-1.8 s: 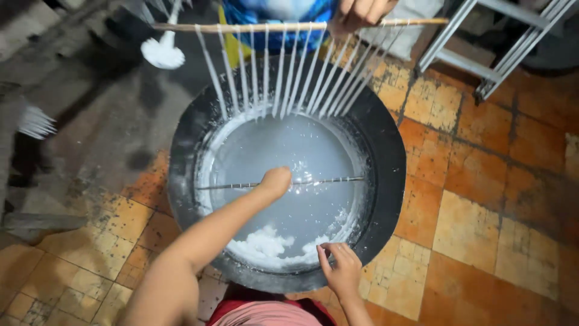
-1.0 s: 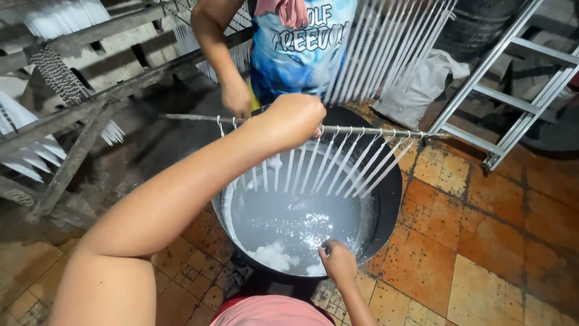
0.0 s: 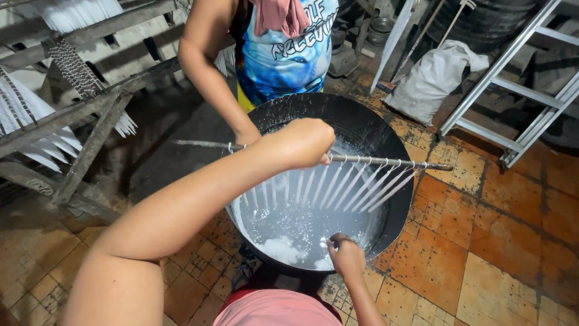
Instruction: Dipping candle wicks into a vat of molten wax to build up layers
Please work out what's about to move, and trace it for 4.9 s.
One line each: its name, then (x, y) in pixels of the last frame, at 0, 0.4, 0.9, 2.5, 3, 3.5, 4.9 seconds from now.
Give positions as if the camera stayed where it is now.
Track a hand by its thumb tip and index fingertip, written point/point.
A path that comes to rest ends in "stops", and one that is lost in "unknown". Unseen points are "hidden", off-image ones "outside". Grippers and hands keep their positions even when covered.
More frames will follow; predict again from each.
dark rod with hanging white candles: (312, 158) (317, 170) (316, 174) (299, 183) (295, 203) (301, 190) (317, 143)
left hand: (327, 166)/(313, 156) (326, 176)/(318, 170) (307, 176)/(313, 177) (300, 185)/(297, 183) (298, 206)/(297, 202) (306, 192)/(303, 188) (319, 142)/(318, 137)
right hand: (329, 241)/(330, 241) (329, 240)/(330, 243) (329, 241)/(330, 243) (342, 231)/(337, 239) unknown

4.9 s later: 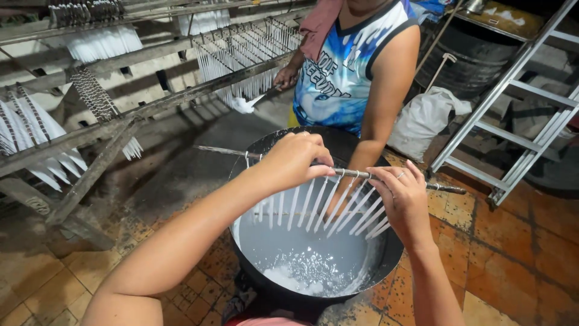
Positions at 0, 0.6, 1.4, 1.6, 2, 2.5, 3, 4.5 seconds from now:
dark rod with hanging white candles: (327, 172) (335, 180) (314, 199) (313, 198) (300, 226) (297, 243) (301, 226) (334, 145)
left hand: (330, 172)/(329, 168) (327, 179)/(331, 167) (320, 203)/(313, 200) (316, 201)/(311, 196) (301, 228)/(300, 227) (292, 244)/(297, 244) (302, 228)/(302, 226) (338, 148)/(328, 143)
right hand: (370, 182)/(369, 171) (375, 190)/(370, 175) (367, 227)/(378, 208) (341, 260)/(348, 246) (341, 257)/(341, 249) (342, 250)/(340, 247) (340, 260)/(340, 256) (339, 269)/(340, 263)

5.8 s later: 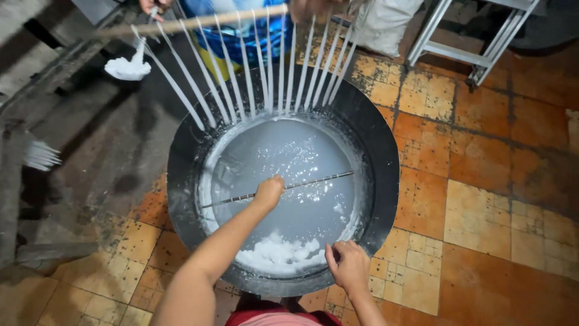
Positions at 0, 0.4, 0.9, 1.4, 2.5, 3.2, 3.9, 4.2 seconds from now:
dark rod with hanging white candles: (279, 189) (279, 190) (281, 161) (278, 179) (295, 184) (289, 211) (290, 218) (291, 221)
left hand: (283, 192)/(279, 188) (274, 190)/(280, 189) (290, 163)/(283, 155) (290, 174)/(280, 166) (263, 184)/(257, 177) (300, 216)/(297, 207) (302, 217)/(298, 210) (320, 219)/(316, 211)
right hand: (328, 246)/(337, 261) (329, 244)/(338, 260) (361, 201)/(371, 187) (352, 176)/(347, 165) (375, 178)/(367, 164) (346, 212)/(341, 204) (340, 221)/(336, 212) (339, 225)/(334, 219)

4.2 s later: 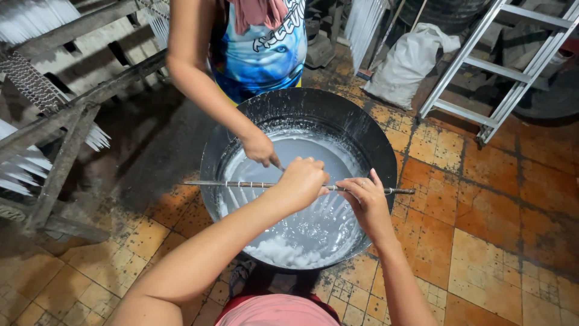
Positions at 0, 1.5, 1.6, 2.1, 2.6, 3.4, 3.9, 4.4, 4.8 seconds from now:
dark rod with hanging white candles: (301, 187) (291, 189) (291, 182) (287, 174) (290, 203) (292, 190) (289, 162) (289, 144) (291, 155)
left hand: (325, 191)/(322, 184) (296, 192)/(293, 191) (297, 184)/(294, 183) (292, 176)/(295, 175) (285, 205)/(292, 203) (293, 190)/(291, 192) (292, 164)/(289, 160) (290, 142)/(284, 143) (299, 156)/(293, 152)
right hand: (340, 193)/(336, 186) (373, 222)/(399, 226) (376, 226)/(398, 224) (381, 233)/(397, 224) (382, 233)/(398, 224) (379, 228)/(394, 219) (378, 228)/(394, 219) (380, 227)/(395, 219) (373, 230)/(392, 219)

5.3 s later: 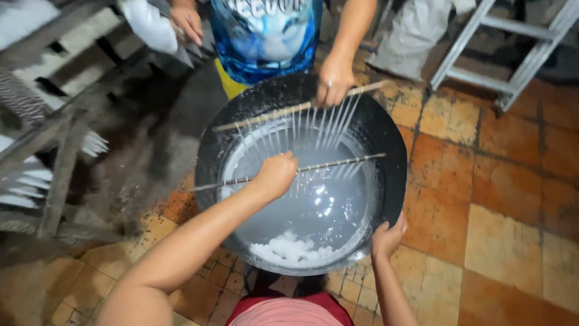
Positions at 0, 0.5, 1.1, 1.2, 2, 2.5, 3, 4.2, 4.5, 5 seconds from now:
dark rod with hanging white candles: (288, 172) (288, 191) (285, 159) (286, 146) (262, 55) (282, 98) (277, 135) (285, 187) (281, 160) (276, 84)
left hand: (292, 175)/(290, 171) (288, 188)/(292, 188) (284, 156)/(287, 159) (286, 140)/(287, 146) (283, 56)/(270, 43) (295, 102)/(282, 93) (289, 137)/(282, 126) (280, 187)/(286, 185) (276, 158)/(281, 160) (281, 67)/(286, 73)

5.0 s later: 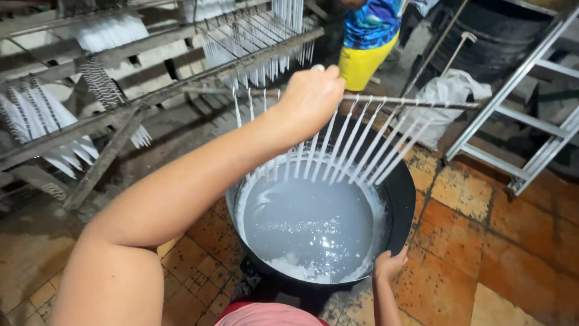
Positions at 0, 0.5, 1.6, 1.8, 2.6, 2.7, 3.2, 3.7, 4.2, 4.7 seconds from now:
dark rod with hanging white candles: (326, 101) (333, 76) (320, 100) (320, 107) (308, 129) (307, 131) (305, 159) (300, 190) (297, 208) (297, 198)
left hand: (333, 90)/(334, 95) (338, 63)/(341, 65) (320, 87)/(324, 92) (320, 100)/(323, 101) (318, 132)/(312, 125) (316, 134)/(312, 127) (309, 159)/(305, 158) (298, 190)/(300, 190) (292, 210)/(299, 206) (297, 197)/(300, 198)
right hand: (390, 254)/(407, 246) (392, 252)/(408, 247) (390, 255)/(406, 248) (390, 252)/(409, 243) (375, 217)/(386, 204) (376, 223)/(389, 211) (360, 232)/(360, 227) (362, 226)/(362, 220) stops

